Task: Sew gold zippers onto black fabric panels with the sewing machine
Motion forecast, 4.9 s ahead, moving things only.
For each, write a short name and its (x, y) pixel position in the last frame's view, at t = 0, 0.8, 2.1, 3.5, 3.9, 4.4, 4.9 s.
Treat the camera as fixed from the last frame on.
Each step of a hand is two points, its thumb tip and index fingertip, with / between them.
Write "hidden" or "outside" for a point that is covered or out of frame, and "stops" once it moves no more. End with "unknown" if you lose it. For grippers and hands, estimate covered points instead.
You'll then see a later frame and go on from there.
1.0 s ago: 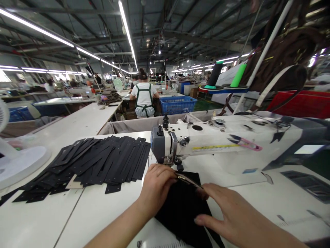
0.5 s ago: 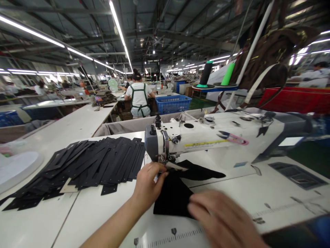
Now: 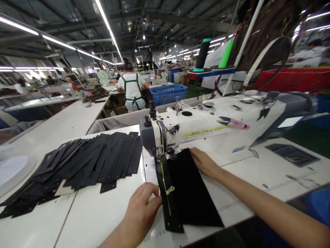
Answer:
black fabric panel with gold zipper and slotted trim: (187, 189) (188, 191) (188, 187) (184, 179) (185, 178) (185, 177) (181, 166)
left hand: (157, 196)/(165, 200) (159, 187)/(166, 178) (162, 179)/(168, 177) (162, 186)/(168, 182) (163, 187)/(168, 182) (163, 184)/(167, 180) (161, 176)/(166, 172)

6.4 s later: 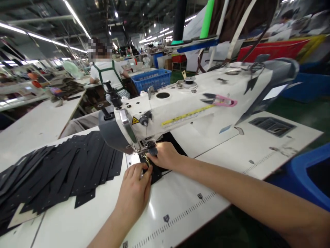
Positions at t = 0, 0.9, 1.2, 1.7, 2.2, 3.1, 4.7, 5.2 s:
black fabric panel with gold zipper and slotted trim: (161, 157) (164, 155) (164, 151) (163, 150) (162, 148) (162, 146) (173, 164) (179, 170)
left hand: (149, 177)/(154, 168) (147, 185)/(150, 176) (148, 181)/(150, 172) (143, 175)/(147, 169) (142, 170)/(146, 168) (141, 163)/(144, 164) (128, 171)/(135, 177) (178, 197)/(184, 180)
right hand: (148, 154)/(153, 154) (156, 186)/(149, 172) (154, 181)/(147, 168) (152, 173)/(146, 164) (151, 164)/(146, 162) (149, 160)/(147, 161) unknown

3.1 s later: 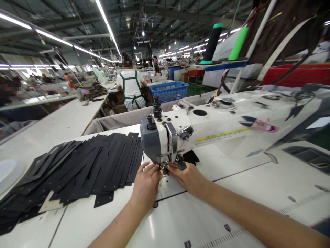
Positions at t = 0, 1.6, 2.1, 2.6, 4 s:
black fabric panel with gold zipper and slotted trim: (185, 158) (202, 182) (202, 188) (201, 191) (192, 188)
left hand: (161, 172)/(164, 174) (156, 180)/(160, 187) (201, 219)/(209, 202) (177, 198)/(183, 194) (162, 175)/(166, 175)

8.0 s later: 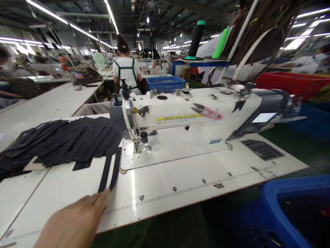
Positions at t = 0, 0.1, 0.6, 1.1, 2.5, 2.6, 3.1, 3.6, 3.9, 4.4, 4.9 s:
black slotted trim strip: (108, 176) (113, 183) (107, 186) (99, 190) (94, 195) stops
black fabric panel with gold zipper: hidden hidden outside (165, 176) (169, 181) (163, 179) (166, 178) (162, 176) stops
left hand: (97, 203)/(107, 191) (113, 219)/(118, 194) unknown

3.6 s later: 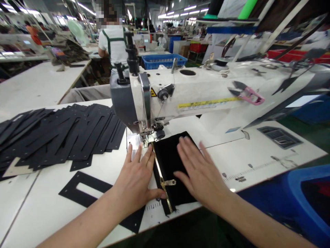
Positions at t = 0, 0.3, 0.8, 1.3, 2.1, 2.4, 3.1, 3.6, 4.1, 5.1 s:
black slotted trim strip: (102, 200) (102, 200) (102, 200) (102, 200) (121, 214) (128, 220) (155, 197) (155, 192) (145, 186) (155, 192)
black fabric panel with gold zipper: (178, 172) (180, 174) (180, 173) (181, 172) (178, 171) (177, 171) (178, 183) (178, 181) (175, 173) (179, 182)
left hand: (168, 195)/(158, 153) (167, 196)/(162, 157) (159, 203)/(168, 193) (165, 185)/(165, 185) unknown
right hand: (182, 163)/(182, 142) (178, 161)/(172, 146) (167, 160)/(158, 148) unknown

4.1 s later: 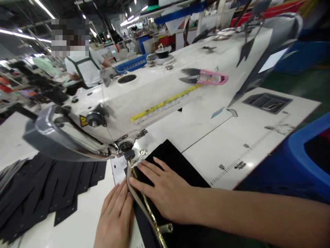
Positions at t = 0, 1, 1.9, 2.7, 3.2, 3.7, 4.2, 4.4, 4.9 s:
black slotted trim strip: (142, 214) (154, 217) (149, 197) (152, 199) (152, 196) (142, 185) stops
black fabric panel with gold zipper: (168, 189) (174, 200) (164, 178) (164, 179) (164, 176) (160, 171) (160, 172) (160, 171) (162, 168)
left hand: (128, 206)/(136, 189) (129, 206)/(139, 189) (128, 183)/(136, 169) (128, 182)/(136, 168) (130, 180)/(135, 168) (125, 178)/(132, 169) (127, 191)/(135, 180) (128, 194)/(135, 181) (133, 186)/(138, 178)
right hand: (147, 199)/(131, 180) (150, 196)/(130, 184) (145, 175)/(130, 165) (145, 176)/(132, 164) (144, 174)/(132, 165) (147, 194)/(134, 189) (154, 221)/(149, 213) (153, 221)/(153, 217) (150, 216)/(153, 215)

